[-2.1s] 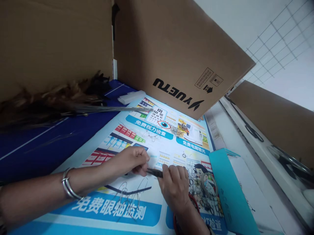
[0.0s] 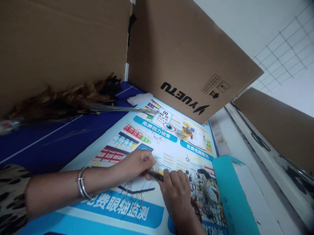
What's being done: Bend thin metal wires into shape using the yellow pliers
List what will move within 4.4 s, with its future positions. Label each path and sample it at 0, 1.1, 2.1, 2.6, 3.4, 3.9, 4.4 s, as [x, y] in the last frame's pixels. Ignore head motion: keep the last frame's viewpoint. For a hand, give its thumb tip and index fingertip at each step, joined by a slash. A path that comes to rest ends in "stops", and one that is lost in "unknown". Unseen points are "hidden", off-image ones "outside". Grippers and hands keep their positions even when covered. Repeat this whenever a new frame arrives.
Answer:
thin metal wire: [147, 170] [150, 176] [149, 175] [147, 169] [150, 167] stops
left hand: [157, 162]/[153, 166] [153, 168]/[151, 173] [153, 168]/[150, 172] [151, 161]/[150, 163] [153, 163]/[149, 170] stops
right hand: [159, 179]/[164, 171] [157, 186]/[162, 186] [154, 185]/[160, 182] [156, 179]/[161, 173] [157, 178]/[159, 173] stops

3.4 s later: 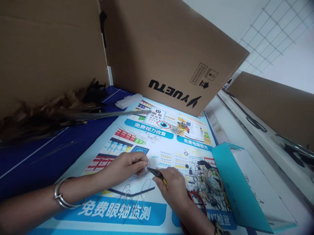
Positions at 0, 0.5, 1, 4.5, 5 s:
yellow-handled pliers: [158, 174] [158, 175] [158, 175] [156, 177] [151, 184]
left hand: [148, 162]/[145, 170] [148, 163]/[145, 170] [148, 163]/[145, 169] [132, 185]/[140, 185] [135, 191]/[138, 196]
right hand: [155, 177]/[157, 171] [155, 178]/[157, 173] [155, 178]/[157, 173] [152, 182]/[153, 174] [150, 190]/[149, 181]

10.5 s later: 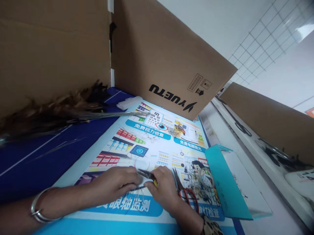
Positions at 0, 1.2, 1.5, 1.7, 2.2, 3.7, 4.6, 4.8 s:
yellow-handled pliers: [151, 176] [157, 172] [157, 173] [156, 174] [156, 173] [155, 173] stops
thin metal wire: hidden [144, 184] [143, 183] [142, 181] [144, 180] [143, 181] [135, 170] [135, 171]
left hand: [136, 185]/[137, 188] [145, 180]/[140, 185] [145, 178]/[139, 185] [142, 174]/[137, 181] [140, 178]/[143, 181] [143, 175]/[140, 181] [140, 160]/[138, 171] [141, 161]/[138, 172]
right hand: [147, 183]/[151, 178] [146, 177]/[148, 176] [146, 178]/[148, 178] [146, 179]/[147, 179] [147, 177]/[147, 180] [144, 182]/[147, 183] [158, 172]/[156, 168] [159, 171]/[157, 167]

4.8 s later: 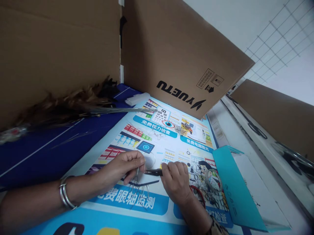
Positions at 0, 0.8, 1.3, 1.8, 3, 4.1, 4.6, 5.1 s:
yellow-handled pliers: [158, 172] [156, 173] [156, 174] [156, 174] [155, 175] [155, 179] [156, 175] [158, 171]
thin metal wire: [141, 167] [141, 169] [141, 169] [141, 169] [140, 171] [140, 176] [139, 173] [140, 168]
left hand: [147, 158]/[143, 169] [148, 159]/[143, 171] [147, 160]/[143, 170] [147, 161]/[142, 170] [147, 163]/[142, 169] [145, 168]/[141, 175] [146, 165]/[146, 169] [146, 161]/[141, 166]
right hand: [164, 170]/[162, 165] [163, 170]/[161, 165] [163, 170]/[160, 166] [162, 171]/[160, 167] [161, 173]/[160, 174] [157, 182]/[161, 182] [158, 179]/[160, 179] [159, 174]/[161, 173]

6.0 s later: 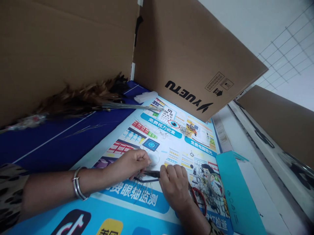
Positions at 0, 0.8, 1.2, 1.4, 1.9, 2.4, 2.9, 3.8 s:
yellow-handled pliers: [156, 174] [156, 175] [155, 175] [155, 176] [155, 179] [155, 183] [158, 176] [158, 174]
thin metal wire: [145, 168] [145, 169] [145, 169] [145, 170] [144, 175] [144, 180] [145, 169] [147, 167]
left hand: [153, 160]/[146, 166] [152, 161]/[146, 166] [151, 162]/[146, 167] [150, 162]/[145, 168] [149, 169]/[147, 173] [148, 173]/[148, 178] [148, 161]/[146, 167] [149, 163]/[145, 170]
right hand: [163, 173]/[161, 167] [163, 173]/[161, 170] [161, 176]/[160, 177] [157, 178]/[160, 180] [156, 184]/[159, 184] [153, 187]/[158, 188] [156, 180]/[161, 181] [156, 179]/[161, 181]

